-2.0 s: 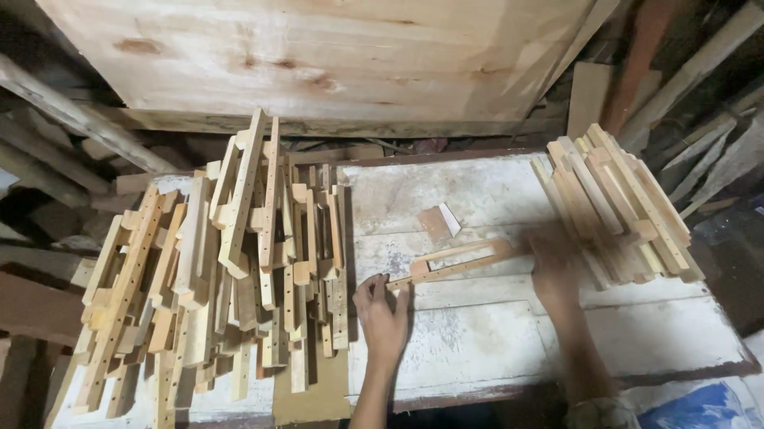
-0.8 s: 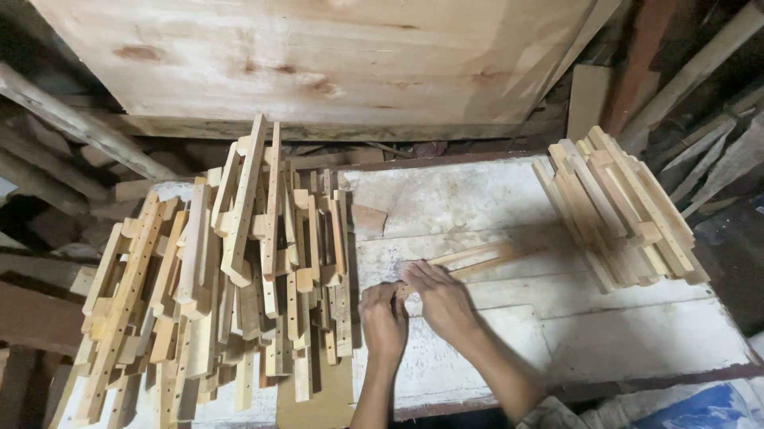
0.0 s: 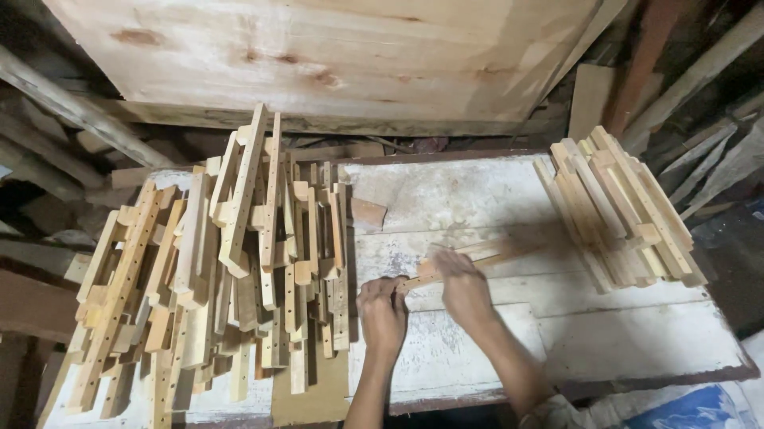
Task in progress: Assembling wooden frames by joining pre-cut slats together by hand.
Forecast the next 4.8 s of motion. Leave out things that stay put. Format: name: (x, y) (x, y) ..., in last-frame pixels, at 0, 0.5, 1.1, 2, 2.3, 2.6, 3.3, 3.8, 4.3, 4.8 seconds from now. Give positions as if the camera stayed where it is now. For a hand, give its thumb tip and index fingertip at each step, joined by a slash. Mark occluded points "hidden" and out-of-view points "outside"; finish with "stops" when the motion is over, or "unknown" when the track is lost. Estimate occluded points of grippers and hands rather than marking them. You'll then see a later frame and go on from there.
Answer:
small folded sandpaper: (438, 251) (417, 261) (478, 244) (481, 243) (455, 252) (413, 262) (477, 245) (442, 252) (404, 266) (413, 270)
right hand: (463, 279)/(433, 251) (443, 286)/(414, 263) (477, 255)/(468, 244) (483, 258)/(470, 243) (463, 271)/(443, 255) (427, 286)/(409, 273) (485, 268)/(468, 239) (464, 283)/(431, 249) (426, 296)/(402, 270) (442, 295)/(412, 275)

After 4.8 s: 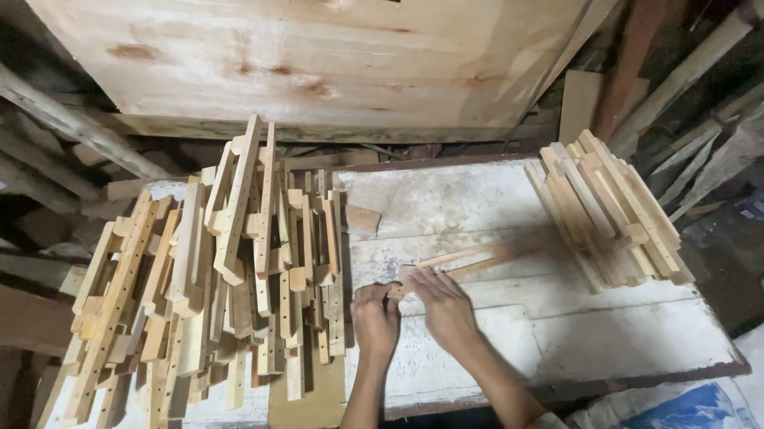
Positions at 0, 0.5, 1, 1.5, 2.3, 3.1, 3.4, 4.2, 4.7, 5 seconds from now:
slotted wooden frame piece: (463, 263) (462, 262) (467, 269) (459, 278) stops
small folded sandpaper: (408, 273) (403, 277) (515, 241) (492, 258) (506, 256) (476, 276) (473, 290) (482, 277) stops
right hand: (438, 297)/(407, 278) (431, 307)/(402, 283) (521, 255)/(513, 234) (500, 283)/(485, 260) (517, 280)/(499, 257) (492, 312)/(474, 284) (490, 328)/(471, 299) (481, 287)/(473, 272) (487, 297)/(473, 273) (486, 291)/(477, 277)

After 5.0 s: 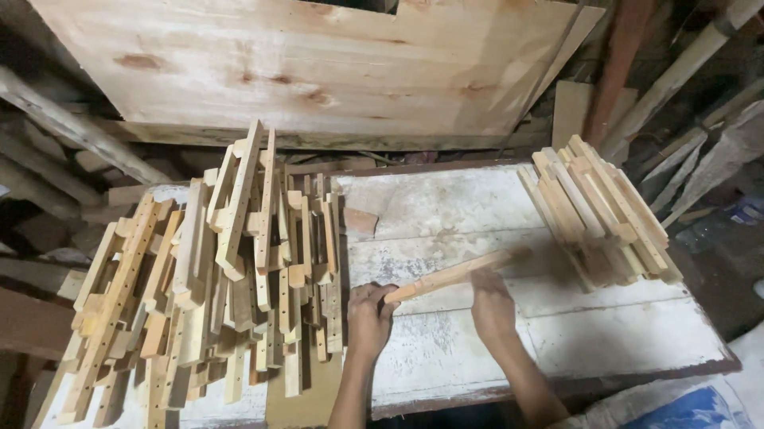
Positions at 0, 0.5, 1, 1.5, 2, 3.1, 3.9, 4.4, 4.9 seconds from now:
small folded sandpaper: (482, 275) (447, 284) (480, 273) (459, 280) hidden (497, 268) (427, 280) (419, 280) (437, 271)
right hand: (481, 291)/(471, 277) (459, 312)/(440, 286) (480, 287)/(475, 274) (480, 304)/(449, 279) (533, 283)/(513, 261) (512, 297)/(493, 262) (445, 306)/(418, 280) (435, 310)/(412, 282) (447, 304)/(430, 274)

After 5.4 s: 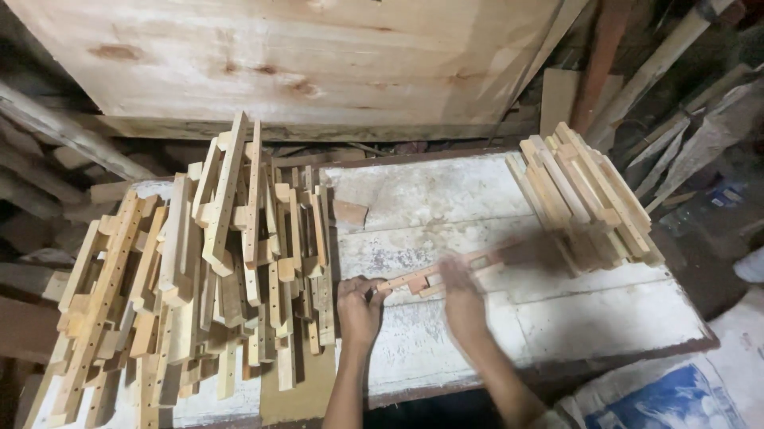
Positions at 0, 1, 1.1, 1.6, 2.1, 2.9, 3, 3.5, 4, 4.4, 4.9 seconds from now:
small folded sandpaper: (450, 263) (425, 281) (448, 273) (393, 276) (402, 275) (500, 240) (500, 242) (493, 248) (491, 247) (408, 274) (400, 276)
right hand: (452, 290)/(441, 265) (443, 319)/(420, 290) (478, 317)/(444, 278) (411, 308)/(386, 284) (415, 308)/(395, 283) (506, 261)/(494, 243) (518, 269)/(492, 243) (506, 277)/(486, 249) (505, 276)/(482, 247) (430, 302)/(401, 279) (423, 303)/(397, 280)

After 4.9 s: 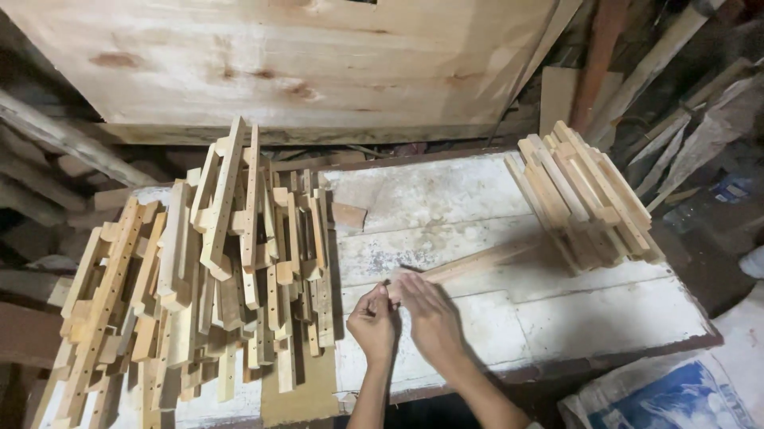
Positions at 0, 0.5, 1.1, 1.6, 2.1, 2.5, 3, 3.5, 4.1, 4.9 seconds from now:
small folded sandpaper: (401, 278) (407, 276) (444, 258) (433, 261) (426, 265) (417, 269) (416, 269) (432, 263) (406, 274) (519, 236)
right hand: (424, 304)/(397, 282) (430, 310)/(403, 286) (468, 285)/(439, 263) (460, 294)/(427, 263) (453, 299)/(419, 270) (441, 299)/(407, 271) (434, 303)/(410, 275) (457, 298)/(423, 268) (420, 306)/(402, 282) (514, 249)/(516, 231)

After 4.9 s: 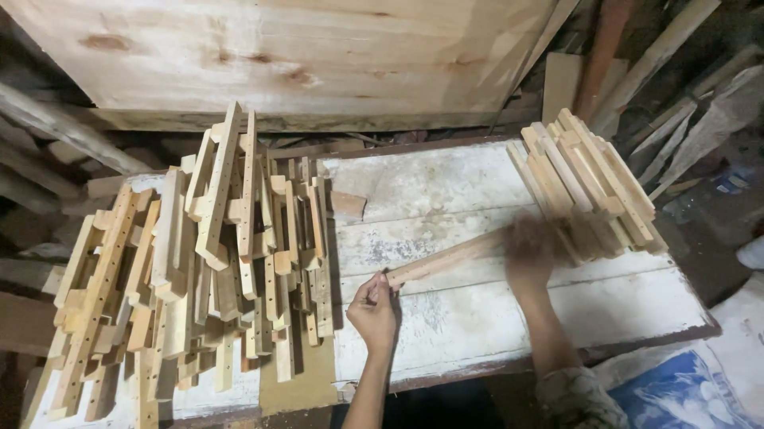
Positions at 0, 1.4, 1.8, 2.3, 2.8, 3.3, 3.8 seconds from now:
small folded sandpaper: (521, 225) (487, 240) (408, 263) (410, 257) (414, 250) (418, 260) (421, 260)
right hand: (515, 239)/(517, 220) (493, 263)/(479, 235) (428, 292)/(403, 267) (529, 242)/(527, 226) (440, 275)/(407, 253) (441, 291)/(418, 259) (453, 295)/(424, 255)

